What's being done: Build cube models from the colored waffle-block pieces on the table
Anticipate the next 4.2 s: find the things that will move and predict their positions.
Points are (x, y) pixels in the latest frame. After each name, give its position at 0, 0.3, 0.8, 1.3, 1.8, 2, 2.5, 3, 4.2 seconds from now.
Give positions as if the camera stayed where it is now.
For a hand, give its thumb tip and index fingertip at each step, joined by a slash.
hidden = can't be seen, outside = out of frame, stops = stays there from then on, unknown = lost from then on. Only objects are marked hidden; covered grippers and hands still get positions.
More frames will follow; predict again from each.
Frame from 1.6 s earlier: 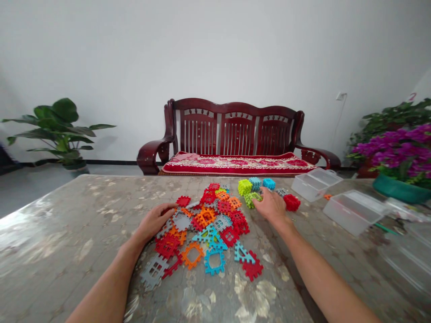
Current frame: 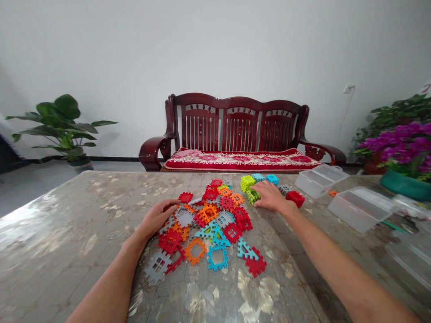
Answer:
right hand: (255, 204)/(250, 190) (256, 205)/(251, 191) (260, 203)/(250, 192) (260, 204)/(247, 190) (258, 205)/(245, 190) (247, 204)/(243, 187) (248, 204)/(244, 194) (249, 204)/(245, 195) (217, 232)/(211, 219)

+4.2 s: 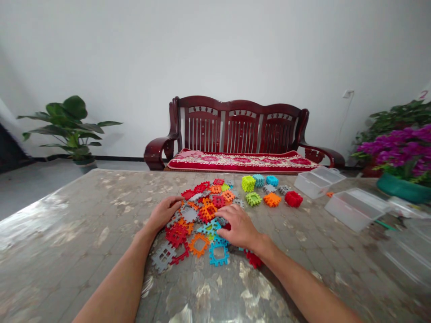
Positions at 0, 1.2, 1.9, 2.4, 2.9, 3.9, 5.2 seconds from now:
lime green triangle piece: (211, 237) (219, 229) (214, 223) (213, 221) (211, 225) (233, 207) hidden
right hand: (220, 228)/(214, 215) (218, 233)/(216, 225) (213, 231)/(216, 229) (213, 230)/(214, 227) (209, 232)/(211, 225) (239, 206)/(236, 201) unknown

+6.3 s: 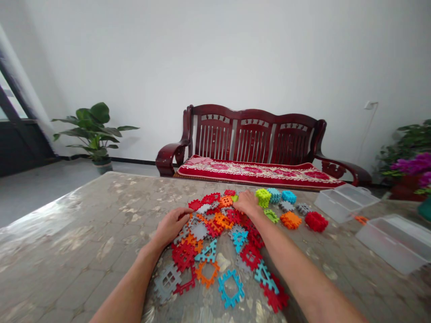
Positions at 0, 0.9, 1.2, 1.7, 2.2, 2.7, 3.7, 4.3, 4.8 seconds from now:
red slotted square piece: (234, 216) (250, 227) (255, 229) (284, 247) (284, 247) (280, 276) (303, 222) (318, 217) (315, 216)
left hand: (189, 216)/(193, 214) (189, 216)/(193, 213) (189, 214)/(192, 213) (185, 210)/(187, 208) (177, 218)/(179, 214) stops
right hand: (237, 205)/(239, 199) (253, 233)/(247, 215) (255, 230)/(248, 222) (283, 244)/(279, 230) (288, 253)/(283, 236) (293, 280)/(280, 250) (302, 228)/(301, 212) (316, 217)/(318, 206) (309, 221)/(324, 207)

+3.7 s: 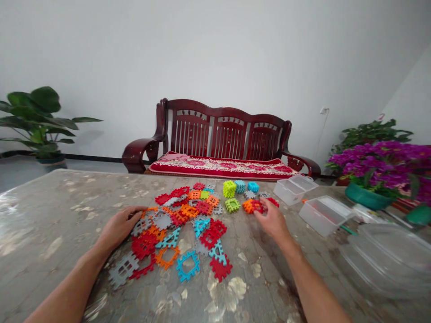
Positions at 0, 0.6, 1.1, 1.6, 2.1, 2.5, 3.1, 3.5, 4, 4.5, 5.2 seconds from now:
red slotted square piece: (257, 206) (271, 202) (270, 201) (272, 202) (277, 203) (277, 204) (277, 204) hidden hidden hidden hidden
red square piece with round hole: (209, 238) (209, 238) (209, 238) (209, 238) (209, 238) (209, 238) (230, 222) (280, 200) (277, 204) (275, 201) (278, 203)
right hand: (257, 212)/(258, 199) (271, 202)/(274, 193) (266, 206)/(279, 194) (269, 209)/(277, 198) (273, 209)/(284, 198) (239, 217)/(234, 210) (231, 229)/(228, 208) (277, 201)/(282, 191) (278, 204)/(284, 193) (267, 203)/(269, 194) (213, 246)/(211, 228)

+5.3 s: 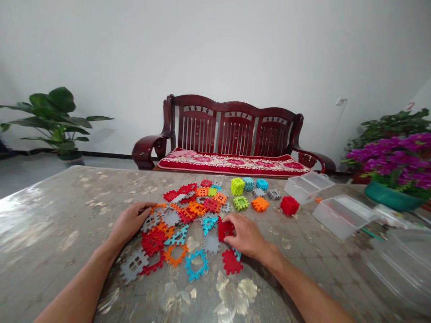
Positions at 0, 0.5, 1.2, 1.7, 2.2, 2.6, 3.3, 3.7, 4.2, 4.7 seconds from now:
red square window piece: (227, 230) (248, 222) (251, 221) (255, 221) (257, 213) (291, 198) stops
solid red square piece: (232, 262) (232, 262) (232, 262) (232, 262) (232, 262) (232, 262) (232, 262) (232, 262) (230, 247) (231, 230)
light blue triangle piece: (238, 254) (238, 254) (238, 254) (238, 254) (238, 254) (238, 254) (238, 254) (238, 254) (239, 243) hidden
right hand: (227, 237)/(223, 225) (259, 229)/(251, 217) (253, 227)/(249, 212) (257, 230)/(254, 217) (264, 220)/(259, 206) (294, 202)/(300, 189) (286, 200)/(297, 192) (265, 212)/(262, 208) (232, 261)/(227, 241) (231, 234)/(229, 227)

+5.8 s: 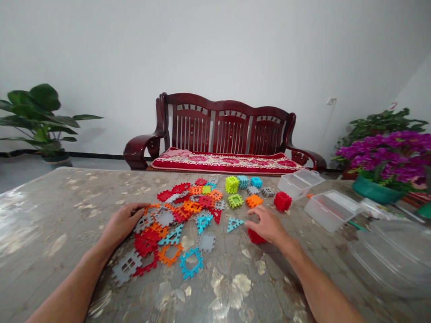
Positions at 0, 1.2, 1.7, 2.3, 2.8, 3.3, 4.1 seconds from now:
solid red square piece: (256, 236) (253, 219) (254, 219) (286, 192) (283, 197) stops
right hand: (248, 223)/(248, 216) (260, 224)/(253, 214) (256, 224)/(251, 212) (285, 193)/(292, 186) (281, 194)/(291, 189) (251, 211)/(246, 207) (207, 225)/(203, 218)

